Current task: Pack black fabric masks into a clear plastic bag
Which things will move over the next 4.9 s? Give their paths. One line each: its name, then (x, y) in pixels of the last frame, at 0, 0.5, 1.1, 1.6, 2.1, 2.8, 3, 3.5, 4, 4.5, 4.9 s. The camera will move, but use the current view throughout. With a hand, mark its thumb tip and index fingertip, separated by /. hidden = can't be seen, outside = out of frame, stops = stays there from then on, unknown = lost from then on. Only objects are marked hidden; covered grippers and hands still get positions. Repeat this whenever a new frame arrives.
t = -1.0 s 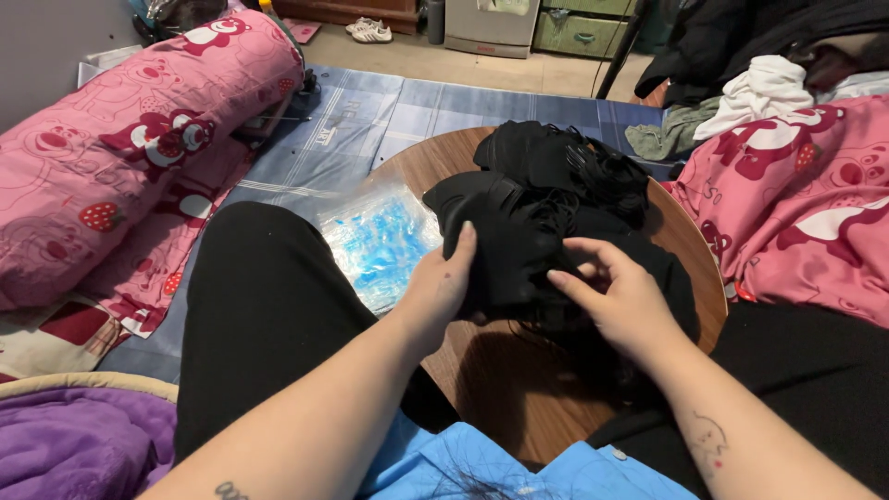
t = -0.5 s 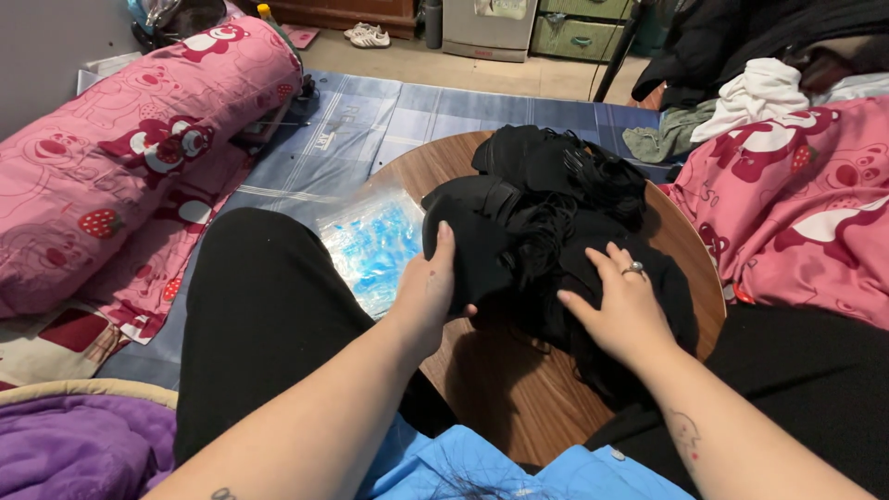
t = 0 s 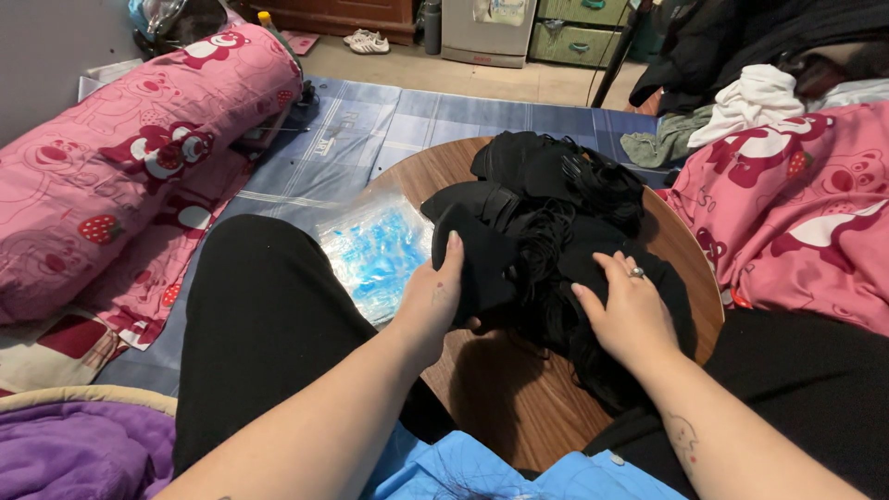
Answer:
stack of black fabric masks: (482, 264) (483, 266) (491, 274) (501, 283) (512, 289) (525, 291) (525, 291) (523, 302) (520, 285) (474, 253) (490, 265)
black fabric mask: (621, 276) (617, 277) (585, 236) (532, 278) (532, 282) (530, 285) (530, 287) hidden hidden hidden hidden
left hand: (459, 227)/(465, 265) (460, 229)/(467, 266) (478, 234)/(484, 274) (489, 233)/(518, 277) (491, 220)/(532, 271) (536, 267)/(534, 299) (538, 272)/(531, 305) (542, 303)/(523, 321) (527, 279)/(514, 304) (461, 228)/(471, 262) (487, 242)/(488, 272)
right hand: (580, 288)/(597, 257) (599, 269)/(601, 270) (636, 216)/(634, 212) (549, 253)/(556, 244) (545, 257)/(552, 245) (543, 260)/(550, 247) (551, 248)/(552, 237) (532, 267)/(532, 219) (531, 283)/(542, 238) (561, 277)/(585, 242) (564, 297)/(600, 259)

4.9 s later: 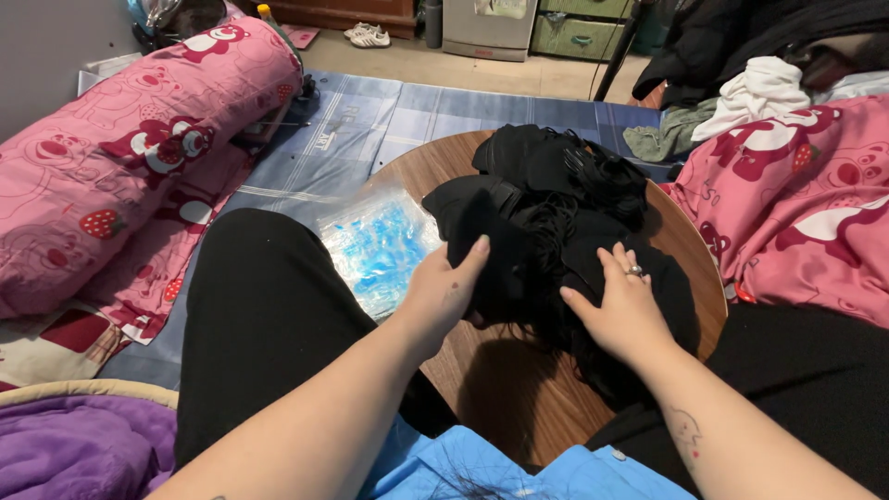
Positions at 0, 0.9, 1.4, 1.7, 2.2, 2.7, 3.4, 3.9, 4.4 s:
stack of black fabric masks: (492, 258) (493, 260) (490, 258) (489, 260) (488, 264) (511, 278) (529, 283) (528, 283) (532, 298)
black fabric mask: (625, 272) (621, 273) (618, 271) (609, 252) (537, 267) (535, 274) (534, 278) (533, 279) (537, 294)
left hand: (489, 235)/(489, 266) (484, 237)/(483, 268) (482, 234)/(484, 267) (478, 235)/(481, 267) (510, 251)/(510, 273) (487, 222)/(522, 266) (538, 250)/(536, 270) (538, 263)/(535, 292) (544, 281)/(532, 311)
right hand: (566, 292)/(602, 253) (598, 268)/(600, 264) (601, 265)/(601, 261) (633, 226)/(629, 226) (553, 242)/(559, 232) (542, 252)/(551, 231) (547, 251)/(552, 229) (556, 245)/(556, 218) (548, 250)/(535, 207)

